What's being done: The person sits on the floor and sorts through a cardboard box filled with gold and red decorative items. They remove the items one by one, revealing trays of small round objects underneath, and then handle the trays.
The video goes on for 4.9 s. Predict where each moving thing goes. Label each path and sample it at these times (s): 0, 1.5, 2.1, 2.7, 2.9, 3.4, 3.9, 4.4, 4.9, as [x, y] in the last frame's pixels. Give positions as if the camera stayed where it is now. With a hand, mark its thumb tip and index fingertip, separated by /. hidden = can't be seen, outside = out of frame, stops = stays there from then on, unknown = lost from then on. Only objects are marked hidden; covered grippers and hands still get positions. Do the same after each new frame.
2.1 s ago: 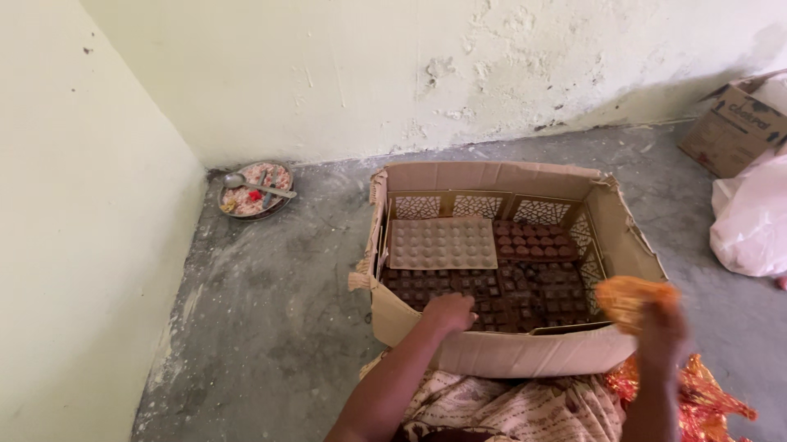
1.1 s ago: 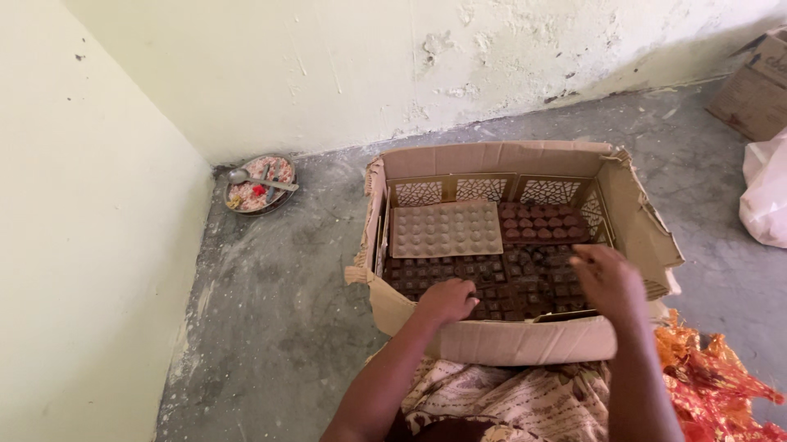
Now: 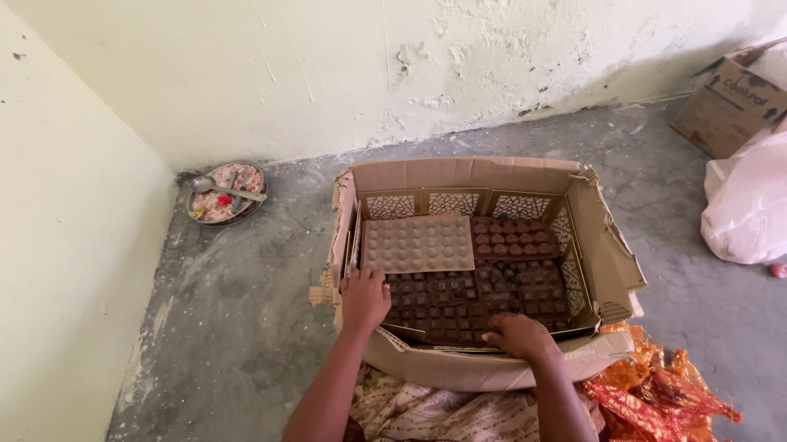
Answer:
right hand: [484, 338]/[490, 326] [486, 339]/[490, 319] [487, 338]/[492, 320] [486, 336]/[490, 318] [488, 340]/[491, 321] [473, 278]/[471, 263] [459, 268]/[468, 255] [458, 256]/[462, 259] [454, 258]/[460, 247]

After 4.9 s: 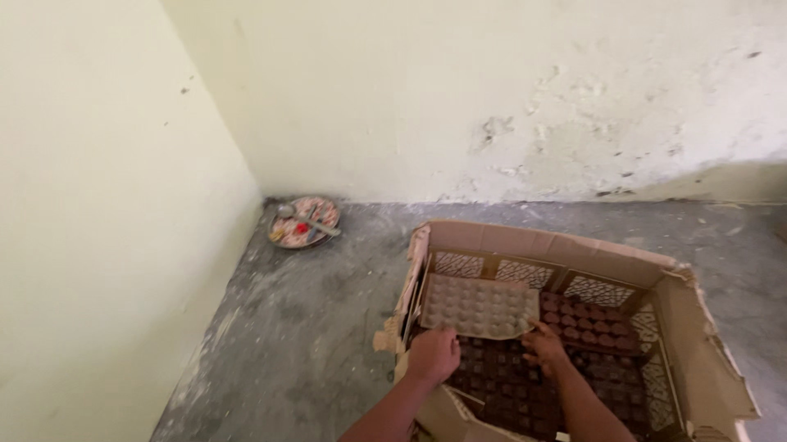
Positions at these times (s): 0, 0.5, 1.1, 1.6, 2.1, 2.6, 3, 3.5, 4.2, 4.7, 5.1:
beige silicone mould tray with round cavities: [478, 307] [475, 312] [538, 345] [384, 422] outside [333, 412] outside [313, 422] stops
left hand: [456, 342]/[448, 345] [452, 366]/[445, 360] [463, 344]/[456, 346] [394, 370]/[414, 358] [299, 432]/[320, 416] [297, 407]/[326, 391] outside/[327, 441] [293, 425]/[316, 420] [402, 368]/[389, 346] [452, 356]/[442, 358] [449, 345]/[440, 349]
right hand: [524, 330]/[530, 318] [520, 319]/[522, 319] [546, 274]/[545, 267] outside [492, 387]/[502, 372] [487, 399]/[493, 384] [488, 398]/[493, 383] [489, 399]/[493, 382] [482, 404]/[484, 386] [488, 416]/[483, 411] [529, 282]/[524, 277]

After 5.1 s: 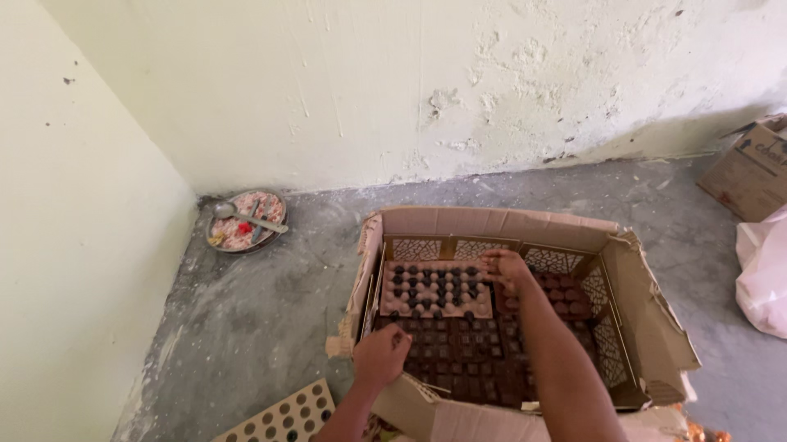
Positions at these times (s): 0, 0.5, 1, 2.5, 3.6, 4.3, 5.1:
right hand: [488, 260]/[483, 256] [489, 304]/[484, 273] [492, 283]/[487, 277] [527, 262]/[525, 265] [489, 281]/[495, 287] [489, 313]/[494, 314] [500, 282]/[500, 283]

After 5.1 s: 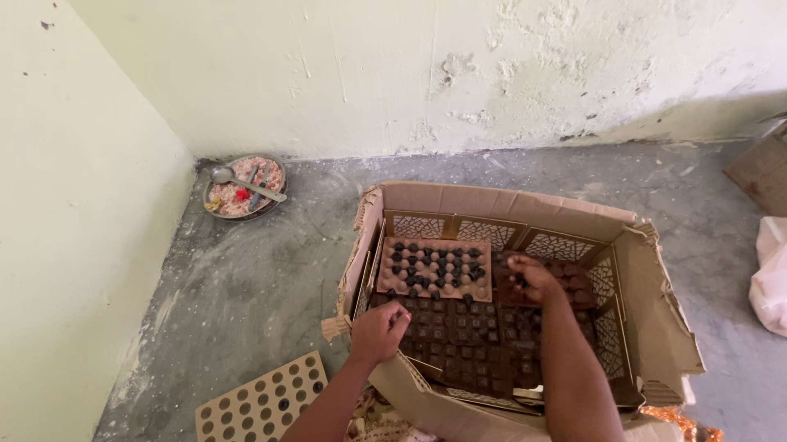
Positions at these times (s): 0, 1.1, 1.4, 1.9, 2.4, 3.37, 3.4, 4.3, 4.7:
handful of small dark round pieces: hidden [569, 301] hidden hidden hidden hidden hidden [434, 327] [436, 334]
left hand: [407, 316]/[403, 318] [409, 328]/[404, 327] [411, 329]/[405, 327] [480, 353]/[477, 350] [470, 358]/[463, 352] [469, 358]/[459, 352] [469, 357]/[459, 351] [420, 296]/[445, 311] [440, 303]/[448, 314]
right hand: [504, 259]/[504, 260] [562, 276]/[560, 277] [521, 314]/[549, 302] [523, 322]/[526, 305] [516, 314]/[522, 309] [548, 305]/[555, 301] [551, 299]/[556, 296] [465, 324]/[448, 303] [547, 359]/[548, 355]

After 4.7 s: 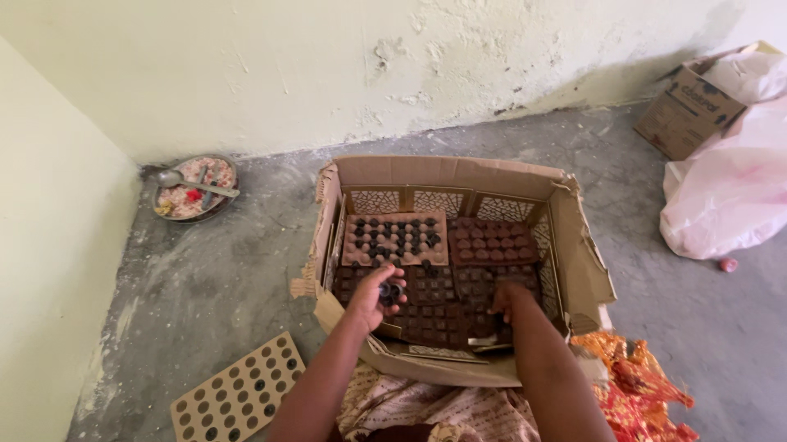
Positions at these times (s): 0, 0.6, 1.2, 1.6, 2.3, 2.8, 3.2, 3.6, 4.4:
left hand: [390, 266]/[399, 275] [400, 276]/[403, 284] [405, 280]/[403, 288] [406, 283]/[404, 291] [406, 282]/[405, 290] [407, 282]/[406, 290] [407, 283]/[406, 291] [407, 285]/[406, 292] [409, 289]/[408, 293]
right hand: [495, 308]/[496, 305] [493, 279]/[496, 268] [486, 276]/[494, 273] [483, 256]/[481, 264] [456, 303]/[451, 299] [459, 317]/[452, 301] [462, 321]/[452, 307] [461, 322]/[450, 310] [430, 265]/[438, 260]

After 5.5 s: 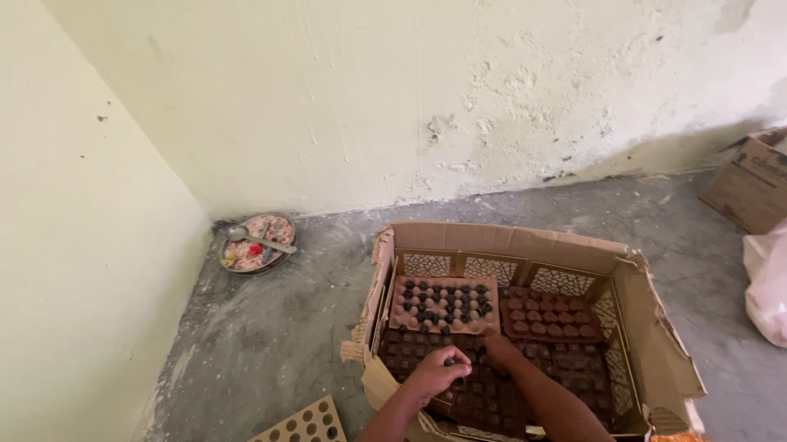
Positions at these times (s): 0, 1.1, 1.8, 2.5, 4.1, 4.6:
beige silicone mould tray with round cavities: [301, 426] [301, 426] [301, 426] [301, 426] hidden outside
handful of small dark round pieces: [453, 372] outside outside outside hidden hidden
left hand: [469, 366]/[467, 368] outside outside outside unknown
right hand: [479, 361]/[472, 345] outside outside [330, 431]/[335, 427] unknown

